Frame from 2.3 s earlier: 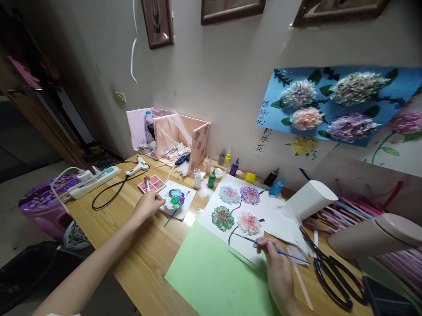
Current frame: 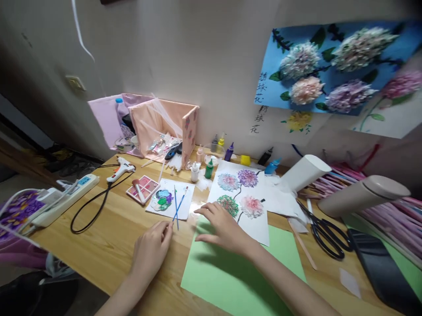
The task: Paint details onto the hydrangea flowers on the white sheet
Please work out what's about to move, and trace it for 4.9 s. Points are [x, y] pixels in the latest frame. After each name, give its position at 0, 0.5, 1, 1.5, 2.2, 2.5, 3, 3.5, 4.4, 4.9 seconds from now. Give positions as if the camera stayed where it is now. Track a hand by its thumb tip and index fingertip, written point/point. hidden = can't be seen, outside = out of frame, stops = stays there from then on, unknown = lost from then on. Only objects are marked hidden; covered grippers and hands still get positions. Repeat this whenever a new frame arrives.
white sheet with hydrangea flowers: [239, 197] [239, 197] [237, 194] [267, 201] [254, 202] [251, 207] stops
peach paint bottle: [200, 154] [200, 154] [200, 154] [200, 154] [200, 154] [200, 154] [200, 154] [201, 154] [163, 176] [154, 188]
left hand: [170, 226]/[171, 233] [223, 227]/[217, 222] [218, 222]/[223, 221] [252, 255]/[248, 250] [216, 204]/[216, 203] [188, 204]/[188, 202] [167, 201]/[171, 203] [183, 190]/[189, 188] [147, 176]/[164, 183] [151, 188]/[147, 186]
right hand: [195, 239]/[193, 215] [281, 200]/[278, 196] [262, 186]/[263, 186] [309, 214]/[308, 213] [271, 228]/[275, 227] [272, 234]/[265, 240] [235, 164]/[237, 170] [199, 149]/[203, 150] [170, 186]/[161, 187] [153, 199]/[156, 188]

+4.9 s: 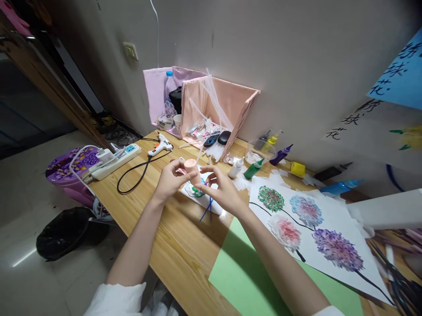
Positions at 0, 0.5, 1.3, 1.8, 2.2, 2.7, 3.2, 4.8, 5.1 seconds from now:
peach paint bottle: [193, 171] [198, 176] [198, 177] [199, 177] [200, 177] [200, 177] [205, 172] [266, 160] [269, 162]
left hand: [198, 172]/[190, 168] [208, 182]/[196, 171] [209, 183]/[204, 175] [209, 181]/[206, 175] [207, 181]/[205, 177] [207, 181]/[205, 179] [197, 169]/[199, 158] [256, 155]/[248, 159] [182, 179]/[177, 187]
right hand: [197, 184]/[200, 173] [198, 186]/[198, 173] [196, 181]/[198, 179] [197, 182]/[200, 179] [199, 182]/[200, 179] [199, 182]/[201, 180] [201, 175]/[205, 170] [267, 164]/[268, 160] unknown

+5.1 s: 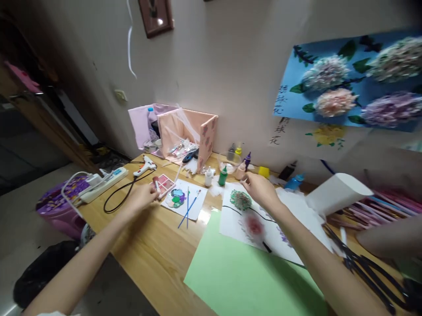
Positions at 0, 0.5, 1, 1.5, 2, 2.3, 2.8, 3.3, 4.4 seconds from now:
thin blue paintbrush: [188, 207] [188, 207] [202, 191] [201, 184] [196, 183] [201, 189] [201, 184] [196, 183] [196, 185]
left hand: [161, 192]/[157, 200] [165, 197]/[163, 205] [195, 204]/[193, 205] [194, 208]/[192, 211] [192, 212]/[193, 213] [196, 210]/[194, 212] [197, 211]/[194, 212] [192, 211]/[193, 213] [193, 211]/[193, 212]

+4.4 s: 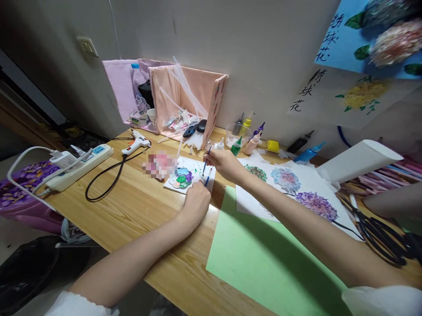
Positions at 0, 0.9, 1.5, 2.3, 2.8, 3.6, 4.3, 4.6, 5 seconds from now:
thin blue paintbrush: [206, 161] [209, 158] [209, 159] [212, 156] [216, 159] [251, 194] [355, 226] [302, 227] [286, 213]
small round paint palette: [181, 177] [181, 177] [181, 177] [181, 177] [180, 178] [180, 179] [255, 184] [252, 183] [250, 182]
left hand: [203, 191]/[201, 193] [208, 191]/[202, 191] [207, 190]/[202, 191] [208, 192]/[203, 192] [189, 171]/[186, 177] [168, 180]/[167, 182] [240, 182]/[232, 182] [243, 184]/[235, 185] [240, 184]/[235, 186]
right hand: [205, 155]/[206, 163] [209, 151]/[210, 158] [207, 155]/[211, 161] [212, 150]/[212, 157] [219, 154]/[215, 162] [259, 191]/[247, 196] [357, 232]/[341, 219] [305, 229]/[297, 222] [283, 213]/[277, 208]

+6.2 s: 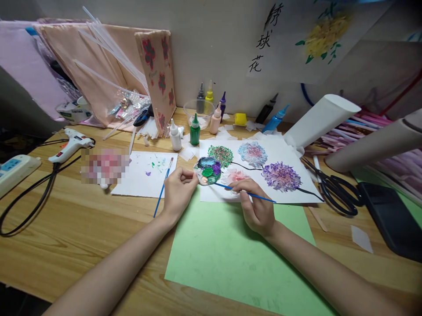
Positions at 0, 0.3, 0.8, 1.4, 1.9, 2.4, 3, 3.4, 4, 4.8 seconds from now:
thin blue paintbrush: [243, 192] [245, 193] [247, 194] [308, 177] [284, 177] [291, 179] [281, 187] [275, 186] [285, 190] [284, 185]
right hand: [241, 193]/[231, 191] [242, 195]/[232, 192] [244, 195]/[234, 192] [312, 174]/[299, 173] [293, 177]/[279, 176] [295, 179]/[280, 178] [280, 188]/[269, 184] [277, 189]/[266, 185] [283, 194]/[272, 189] [288, 190]/[274, 186]

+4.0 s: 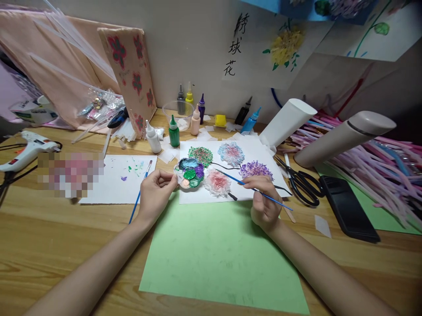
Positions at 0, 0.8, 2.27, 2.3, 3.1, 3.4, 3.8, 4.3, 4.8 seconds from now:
thin blue paintbrush: [255, 189] [254, 183] [253, 169] [253, 169] [249, 172] [225, 186] [252, 179] [251, 183] [250, 177]
right hand: [253, 192]/[243, 188] [257, 188]/[245, 185] [250, 169]/[240, 171] [249, 168]/[239, 171] [250, 172]/[239, 175] [228, 187]/[217, 188] [253, 182]/[243, 183] [253, 183]/[244, 185] [256, 174]/[248, 176]

